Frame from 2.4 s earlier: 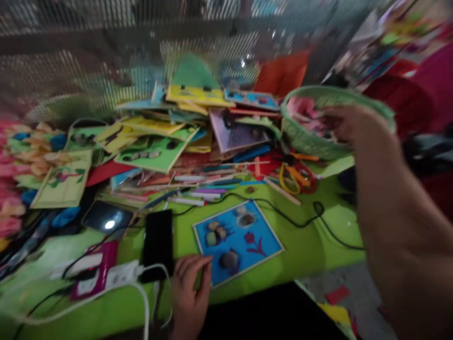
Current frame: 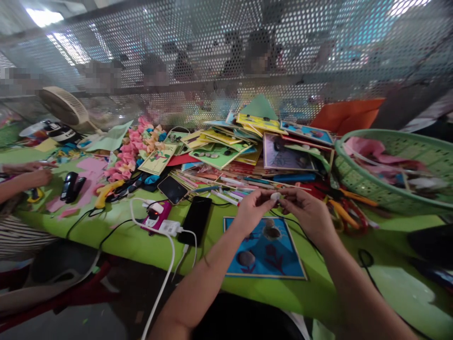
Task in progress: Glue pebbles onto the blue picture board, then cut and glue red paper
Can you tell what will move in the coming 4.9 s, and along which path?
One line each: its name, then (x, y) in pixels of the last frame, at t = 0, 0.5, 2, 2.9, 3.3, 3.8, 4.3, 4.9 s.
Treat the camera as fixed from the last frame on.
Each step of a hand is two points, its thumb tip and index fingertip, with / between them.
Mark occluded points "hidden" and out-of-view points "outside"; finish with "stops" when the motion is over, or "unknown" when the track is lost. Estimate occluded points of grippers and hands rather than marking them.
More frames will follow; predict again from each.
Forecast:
right hand: (276, 199)/(279, 195) (276, 201)/(276, 202) (276, 202)/(279, 206) (275, 197)/(278, 205) (276, 200)/(280, 208) stops

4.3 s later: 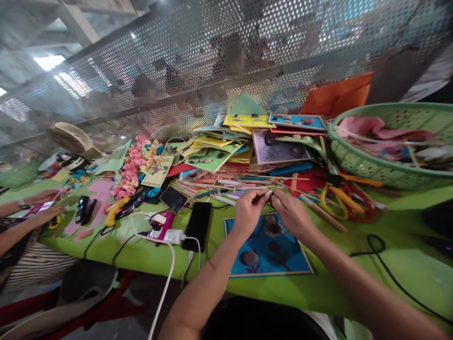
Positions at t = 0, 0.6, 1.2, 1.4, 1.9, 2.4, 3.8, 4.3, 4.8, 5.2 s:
small pale pebble: (269, 194) (268, 193) (269, 194) (268, 193) (269, 194) (267, 192) (257, 193) (269, 192) (274, 200) (279, 204)
left hand: (270, 195)/(271, 192) (270, 195)/(270, 191) (271, 196)/(271, 193) (270, 195)/(270, 192) (269, 196)/(271, 193) (270, 193)/(270, 191) (260, 191)/(260, 189) (271, 196)/(266, 186) (280, 208)/(277, 194) (283, 210)/(282, 202)
right hand: (271, 197)/(275, 204) (269, 194)/(275, 205) (274, 197)/(278, 205) (273, 196)/(277, 205) (272, 198)/(276, 206) (273, 196)/(276, 207) (304, 191)/(308, 206) unknown

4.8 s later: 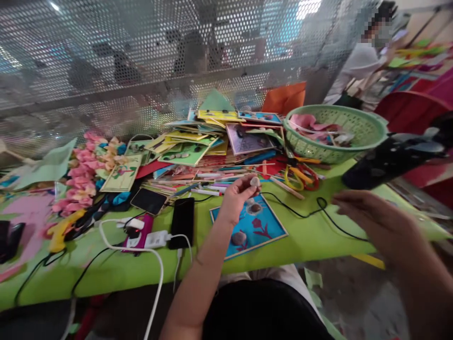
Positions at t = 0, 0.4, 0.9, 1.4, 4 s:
blue hot glue gun: (358, 193) (358, 193) (358, 193) (358, 193) (351, 205)
left hand: (261, 186)/(256, 177) (264, 187)/(261, 183) (263, 187)/(262, 185) (266, 189)/(264, 186) (264, 189)/(260, 180)
right hand: (337, 207)/(335, 200) (260, 186)/(267, 191) (262, 186)/(267, 195) (262, 187)/(267, 195) (347, 212)/(332, 217)

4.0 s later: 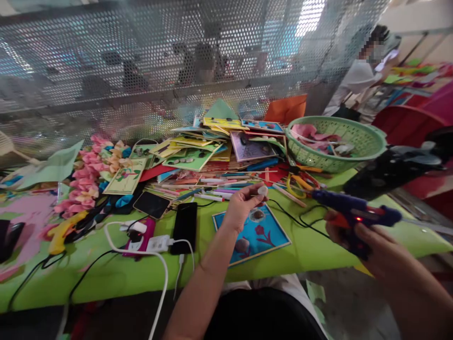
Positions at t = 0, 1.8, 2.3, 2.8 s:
blue hot glue gun: (354, 212) (312, 210) (314, 208) (318, 209)
right hand: (350, 220)/(335, 225) (304, 220)/(308, 227) (305, 219)/(306, 225) (310, 217)/(307, 224)

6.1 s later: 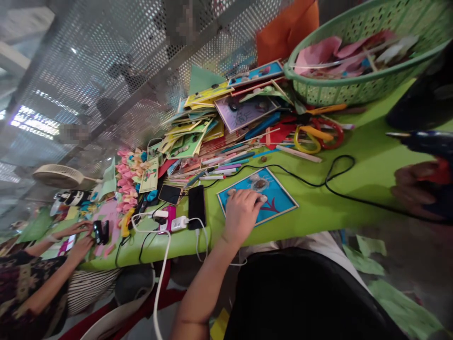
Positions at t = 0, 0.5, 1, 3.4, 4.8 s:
blue hot glue gun: hidden outside (427, 146) (430, 150) (430, 150)
blue picture board with pebbles: (258, 198) (254, 201) (253, 202) (249, 196) (259, 200)
left hand: (266, 201)/(263, 199) (223, 196)/(221, 190) (222, 194)/(224, 187) (220, 185)/(217, 180) (222, 190)/(223, 193)

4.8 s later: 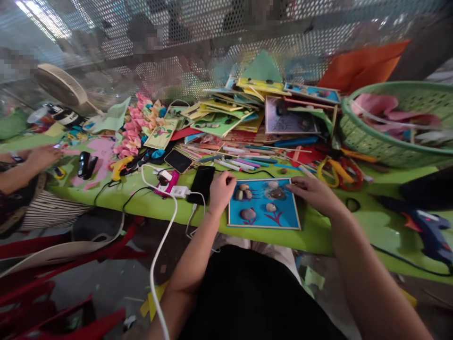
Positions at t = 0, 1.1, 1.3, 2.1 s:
left hand: (234, 180)/(234, 182) (253, 157)/(258, 156) (248, 159)/(252, 160) (253, 160)/(256, 161)
right hand: (285, 185)/(288, 188) (303, 173)/(303, 175) (303, 174)/(303, 175) (289, 173)/(284, 167)

